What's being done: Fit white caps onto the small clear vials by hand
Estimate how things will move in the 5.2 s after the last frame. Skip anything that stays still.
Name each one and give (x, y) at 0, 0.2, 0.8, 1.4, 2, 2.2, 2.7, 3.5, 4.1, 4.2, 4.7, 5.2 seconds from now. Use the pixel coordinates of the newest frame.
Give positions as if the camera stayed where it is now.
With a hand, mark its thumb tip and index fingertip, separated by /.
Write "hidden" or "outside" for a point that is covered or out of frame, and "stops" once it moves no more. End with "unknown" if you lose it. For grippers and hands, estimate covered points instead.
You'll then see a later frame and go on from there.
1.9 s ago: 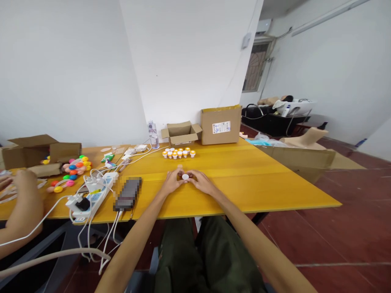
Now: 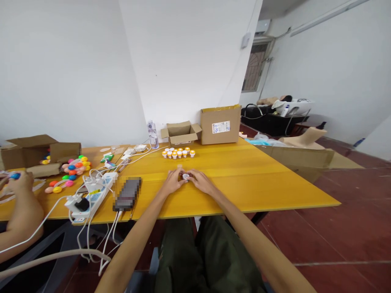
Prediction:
right hand: (186, 177)/(182, 177) (186, 177)/(182, 177) (187, 177)/(183, 177) (187, 178)/(183, 177) (186, 177)/(183, 177) (186, 176)/(185, 178) (188, 171)/(190, 175) (189, 171)/(190, 174) (186, 176)/(185, 177) stops

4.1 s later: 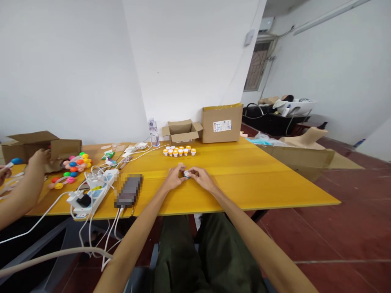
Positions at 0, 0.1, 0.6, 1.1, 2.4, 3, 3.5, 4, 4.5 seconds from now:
left hand: (187, 179)/(187, 169) (187, 179)/(187, 169) (188, 179)/(187, 170) (187, 178)/(188, 173) (178, 180)/(183, 174) (171, 179)/(178, 175) (172, 173)/(174, 172) (174, 172)/(176, 173) (171, 173)/(172, 172)

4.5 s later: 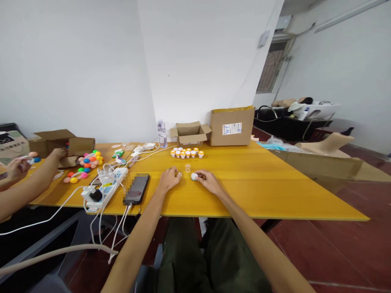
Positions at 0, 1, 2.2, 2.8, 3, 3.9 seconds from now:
small white cap: (194, 176) (194, 175) (194, 176) (194, 175) (195, 175) (203, 174)
left hand: (178, 174)/(179, 173) (179, 168)/(177, 169) (182, 172)/(185, 173) (193, 181)/(195, 177) stops
right hand: (194, 178)/(192, 176) (194, 178)/(192, 176) (194, 178)/(192, 176) (193, 178)/(190, 176) (197, 173)/(194, 173) (202, 175)/(199, 176)

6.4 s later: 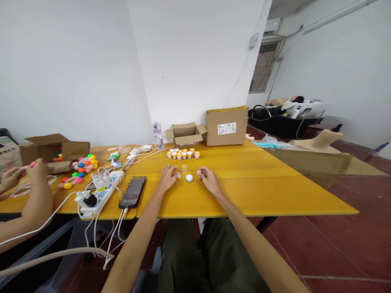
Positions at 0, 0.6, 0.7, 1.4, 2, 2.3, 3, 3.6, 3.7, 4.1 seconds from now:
small white cap: (199, 173) (199, 172) (199, 172) (193, 175) (188, 175) stops
left hand: (175, 173)/(179, 171) (180, 176)/(182, 177) (180, 175)/(182, 176) (182, 173)/(181, 174) (184, 171)/(183, 172) (187, 174)/(187, 174) stops
right hand: (197, 172)/(198, 173) (197, 172)/(197, 173) (197, 172)/(197, 173) (190, 176)/(191, 177) (187, 177)/(187, 178) (187, 175)/(188, 177) (189, 174)/(187, 174) stops

